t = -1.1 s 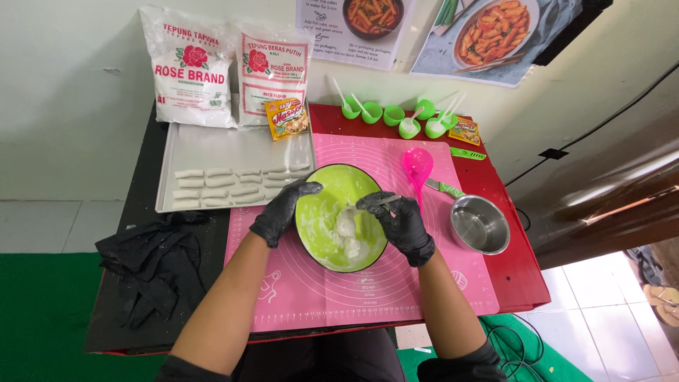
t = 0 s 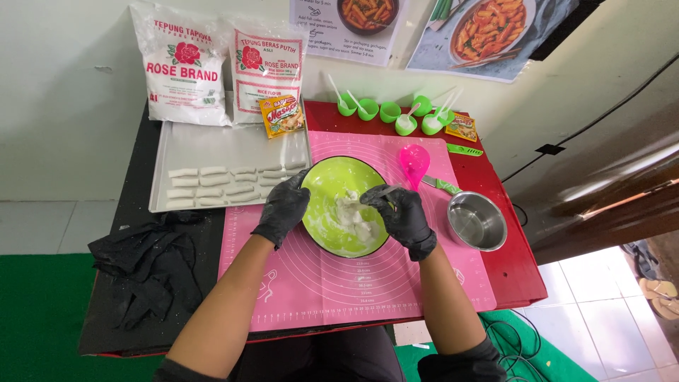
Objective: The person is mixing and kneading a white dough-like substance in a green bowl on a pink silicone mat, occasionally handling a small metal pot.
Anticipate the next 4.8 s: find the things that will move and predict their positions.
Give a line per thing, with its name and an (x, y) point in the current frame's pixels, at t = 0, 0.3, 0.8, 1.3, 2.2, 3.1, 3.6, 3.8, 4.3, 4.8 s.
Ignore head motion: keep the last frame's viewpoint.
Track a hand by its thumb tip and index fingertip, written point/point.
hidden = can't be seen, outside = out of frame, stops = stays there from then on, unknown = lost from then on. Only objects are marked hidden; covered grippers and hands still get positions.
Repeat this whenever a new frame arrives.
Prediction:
green bowl with dark rim: (345, 207) (345, 207) (349, 210) (347, 200) (341, 201) (346, 200) (347, 211) (347, 211) (348, 213) (349, 188)
metal spoon: (368, 199) (367, 199) (371, 195) (377, 187) (362, 195) (378, 199) (366, 204) (357, 204) (363, 198) (384, 185)
white dough: (354, 219) (353, 217) (358, 217) (356, 210) (347, 212) (353, 212) (350, 225) (348, 225) (350, 225) (358, 196)
right hand: (364, 197)/(366, 197) (359, 197)/(358, 200) (372, 186)/(371, 188) (403, 179)/(399, 180) (356, 194)/(354, 195) (369, 202)/(373, 204) (355, 206)/(355, 211) (349, 205)/(349, 207) (360, 190)/(361, 192) (391, 176)/(389, 176)

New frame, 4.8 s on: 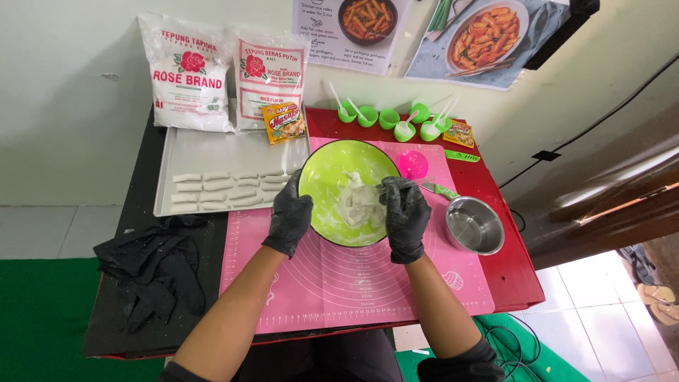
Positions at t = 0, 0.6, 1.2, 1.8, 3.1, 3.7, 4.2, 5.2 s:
metal spoon: (384, 190) (386, 189) (355, 201) (393, 185) (377, 186) (367, 204) (368, 205) (352, 212)
white dough: (359, 202) (351, 201) (346, 211) (354, 206) (352, 189) (346, 201) (345, 202) (344, 207)
left hand: (310, 196)/(306, 169) (314, 200)/(307, 164) (318, 204)/(312, 164) (320, 198)/(311, 160) (315, 190)/(300, 151) (315, 185)/(304, 160) (316, 189)/(304, 168) (312, 197)/(305, 174)
right hand: (391, 182)/(389, 181) (380, 183)/(379, 182) (354, 194)/(351, 197) (388, 180)/(391, 183) (398, 173)/(395, 173) (360, 204)/(364, 203) (363, 203)/(363, 208) (354, 211)/(345, 213)

